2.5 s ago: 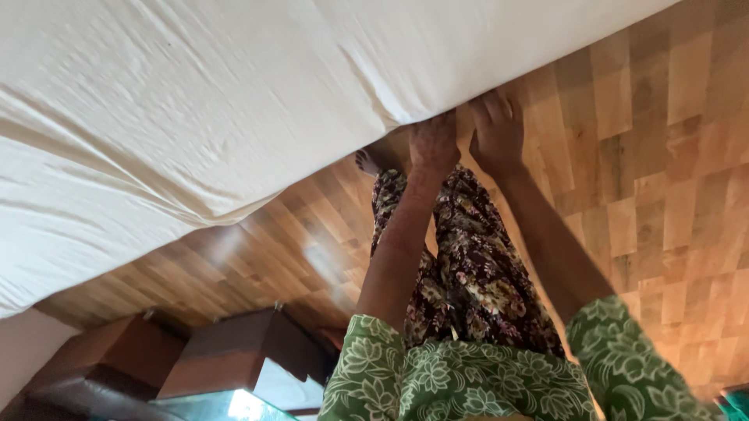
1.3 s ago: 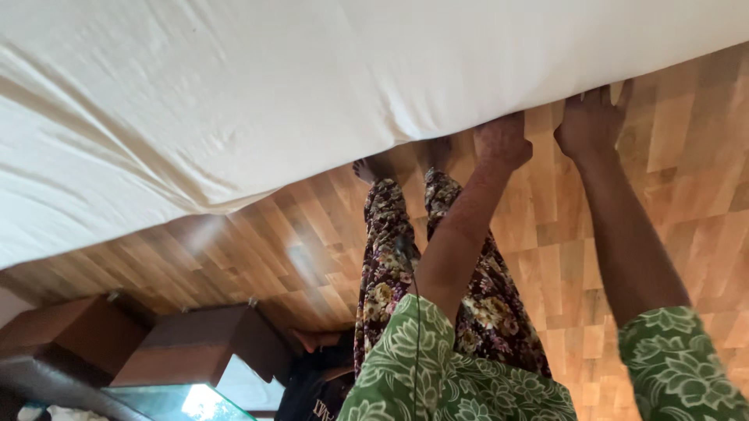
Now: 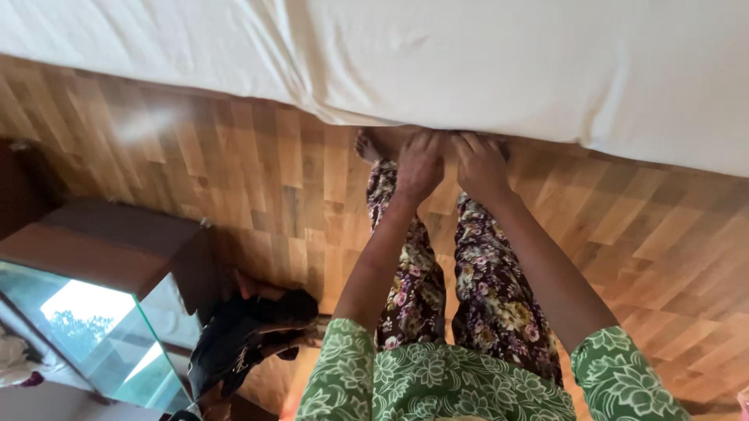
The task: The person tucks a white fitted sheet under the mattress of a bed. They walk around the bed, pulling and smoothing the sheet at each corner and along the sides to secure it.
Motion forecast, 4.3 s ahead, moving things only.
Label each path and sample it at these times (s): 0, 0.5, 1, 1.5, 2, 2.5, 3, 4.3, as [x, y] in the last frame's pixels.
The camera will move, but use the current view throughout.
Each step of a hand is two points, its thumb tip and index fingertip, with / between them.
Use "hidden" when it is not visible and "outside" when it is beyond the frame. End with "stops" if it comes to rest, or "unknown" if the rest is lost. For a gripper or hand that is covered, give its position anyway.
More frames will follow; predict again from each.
white bed sheet: [398, 58] [336, 38] [326, 11] outside outside outside outside outside
left hand: [432, 159]/[437, 129] [429, 143]/[424, 110] [276, 56]/[267, 46] outside outside outside [50, 29]/[25, 11] [160, 66]/[155, 38]
right hand: [461, 157]/[452, 135] [429, 158]/[436, 121] [376, 121]/[388, 98] outside [165, 11]/outside [104, 11]/[99, 6] [116, 63]/[110, 63] [172, 79]/[163, 46]

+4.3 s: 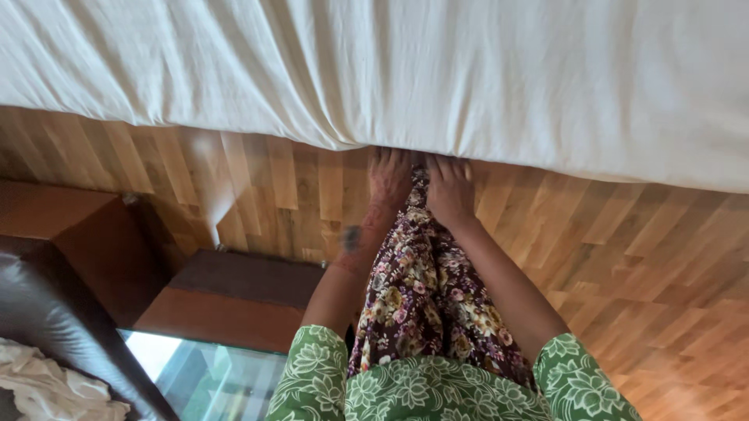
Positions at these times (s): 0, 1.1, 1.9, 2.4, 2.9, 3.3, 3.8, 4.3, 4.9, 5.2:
white bed sheet: [398, 70] [438, 100] [458, 101] [472, 88] [487, 75] [502, 82] [493, 100] [396, 89] [216, 61] [104, 52]
left hand: [406, 164]/[407, 145] [419, 155]/[416, 137] [487, 178]/[487, 146] [491, 185]/[492, 151] [517, 199]/[535, 158] [527, 194]/[545, 163] [497, 102]/[471, 50] [354, 83]/[346, 63] [236, 84]/[237, 84] [163, 75]/[147, 72]
right hand: [433, 177]/[431, 155] [461, 177]/[462, 160] [500, 183]/[502, 152] [554, 182]/[568, 162] [565, 188]/[584, 172] [578, 187]/[588, 176] [540, 135]/[586, 101] [417, 133]/[427, 112] [357, 123]/[360, 130] [284, 138]/[293, 129]

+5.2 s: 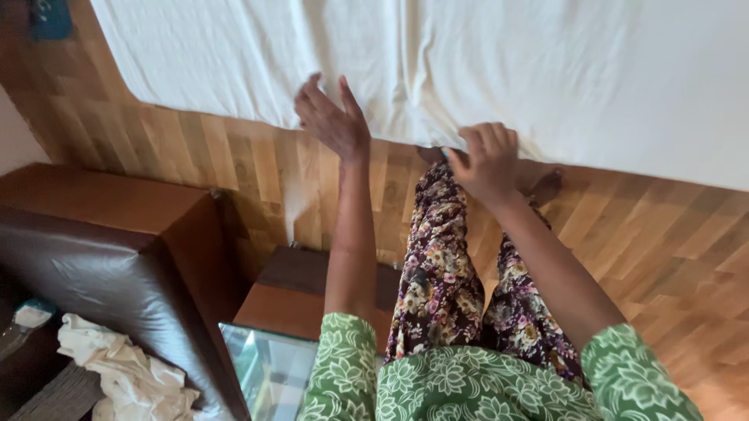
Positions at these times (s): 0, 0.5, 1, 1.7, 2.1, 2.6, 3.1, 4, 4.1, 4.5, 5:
white bed sheet: [433, 72] [409, 57] outside outside outside outside outside [314, 12] [300, 23] [244, 41] [217, 3]
cream pillow: hidden hidden outside outside outside [655, 17] [655, 17] hidden hidden hidden hidden
left hand: [350, 81]/[334, 77] [308, 84]/[302, 90] outside outside outside outside [183, 12]/[180, 10] [155, 50]/[161, 47] [162, 49]/[171, 44] [170, 82]/[172, 72] [186, 79]/[182, 70]
right hand: [450, 146]/[464, 137] [436, 139]/[436, 141] [424, 117]/[436, 141] outside outside [486, 44]/[486, 41] [319, 95]/[325, 100] [308, 127]/[303, 131] [307, 127]/[302, 130] [262, 120]/[264, 116] [266, 104]/[296, 114]

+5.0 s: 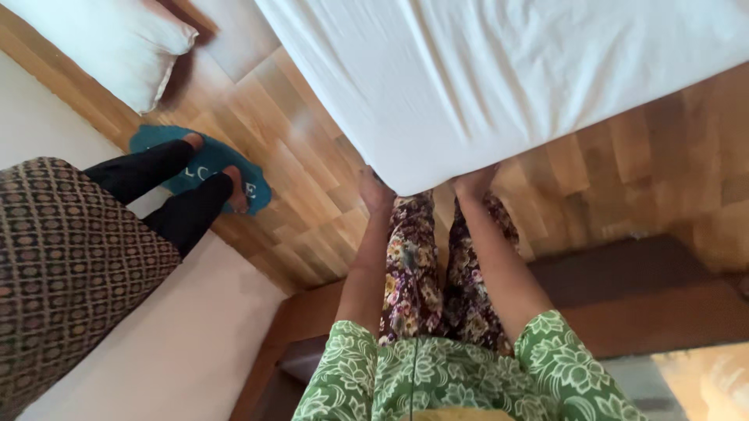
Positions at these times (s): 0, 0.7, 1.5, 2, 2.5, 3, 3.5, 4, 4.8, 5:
white bed sheet: [468, 70] [451, 59] [456, 91] [456, 95] [417, 52] [357, 47] [346, 40] [354, 42] [367, 56] [362, 60]
left hand: [385, 171]/[379, 166] [387, 195]/[396, 170] [378, 191]/[383, 170] [365, 189]/[365, 177] [370, 177]/[378, 163] [341, 149]/[347, 145] [322, 145]/[332, 121] [316, 138]/[333, 118] [296, 75]/[294, 61] [286, 45]/[283, 45]
right hand: [463, 146]/[491, 137] [418, 209]/[412, 181] [410, 203]/[401, 180] [369, 209]/[389, 176] [371, 213]/[385, 190] [346, 172]/[357, 168] [339, 158]/[364, 145] [332, 156]/[355, 146] [358, 134]/[357, 131] [358, 123]/[358, 127]

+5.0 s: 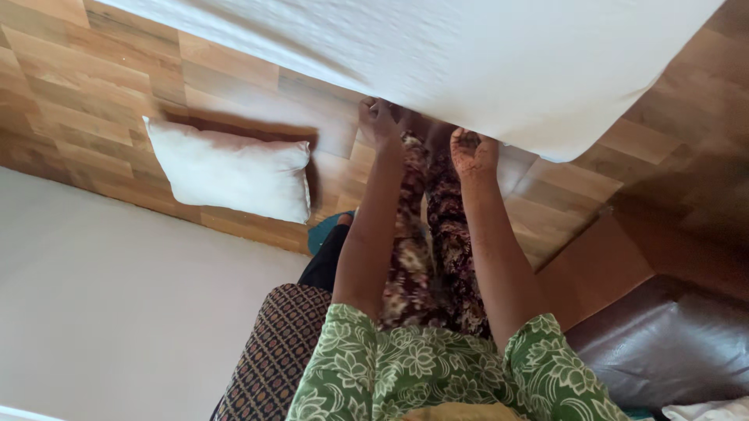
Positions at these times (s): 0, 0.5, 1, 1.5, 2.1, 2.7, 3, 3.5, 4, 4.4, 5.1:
white bed sheet: [468, 58] [441, 36] [382, 19] [372, 25] [355, 12] [353, 19] [361, 15] [388, 7] [415, 32] [422, 39] [366, 33]
left hand: [382, 99]/[380, 101] [342, 93]/[341, 86] [290, 64]/[293, 59] [222, 44]/[222, 40] [228, 43]/[228, 46] [293, 72]/[286, 60] [296, 110]/[300, 77] [307, 93]/[303, 74] [335, 91]/[314, 78] [323, 112]/[318, 80] [365, 117]/[358, 95]
right hand: [479, 117]/[481, 121] [434, 104]/[428, 102] [446, 106]/[429, 94] [326, 83]/[322, 85] [338, 72]/[334, 79] [391, 87]/[390, 83] [364, 114]/[363, 85] [355, 117]/[359, 77] [366, 147]/[371, 112] [409, 141]/[423, 107] [419, 140]/[437, 107]

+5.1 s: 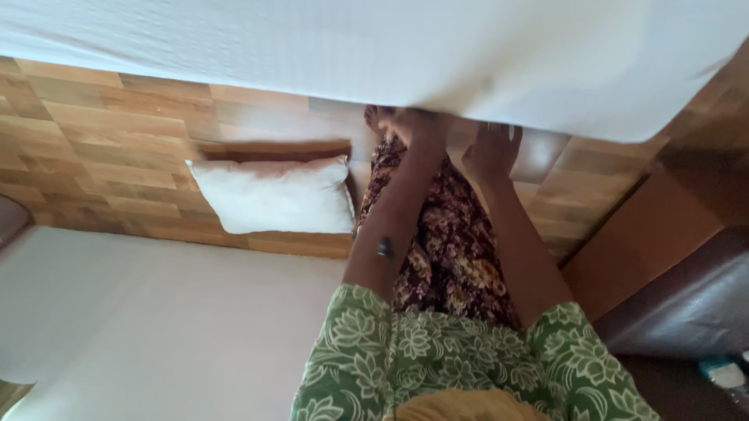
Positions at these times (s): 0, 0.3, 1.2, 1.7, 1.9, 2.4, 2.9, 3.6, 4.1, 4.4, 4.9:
white bed sheet: [410, 53] [377, 51] [357, 55] [386, 52] [387, 54] [397, 55] [327, 33] [188, 13] outside outside [160, 3]
left hand: [421, 134]/[408, 113] [417, 146]/[416, 112] [452, 157]/[462, 123] [366, 133]/[358, 109] [356, 118]/[345, 100] [325, 131]/[320, 93] [323, 112]/[319, 88] [195, 82]/[189, 77] [176, 71]/[170, 76] [220, 91]/[216, 84] [214, 102]/[204, 77]
right hand: [474, 145]/[488, 110] [516, 169]/[527, 143] [523, 161]/[546, 133] [403, 149]/[397, 120] [379, 138]/[365, 102] [375, 141]/[372, 97] [351, 141]/[354, 105] [282, 100]/[289, 93] [276, 72]/[277, 91] [271, 88]/[279, 82] [241, 106]/[232, 69]

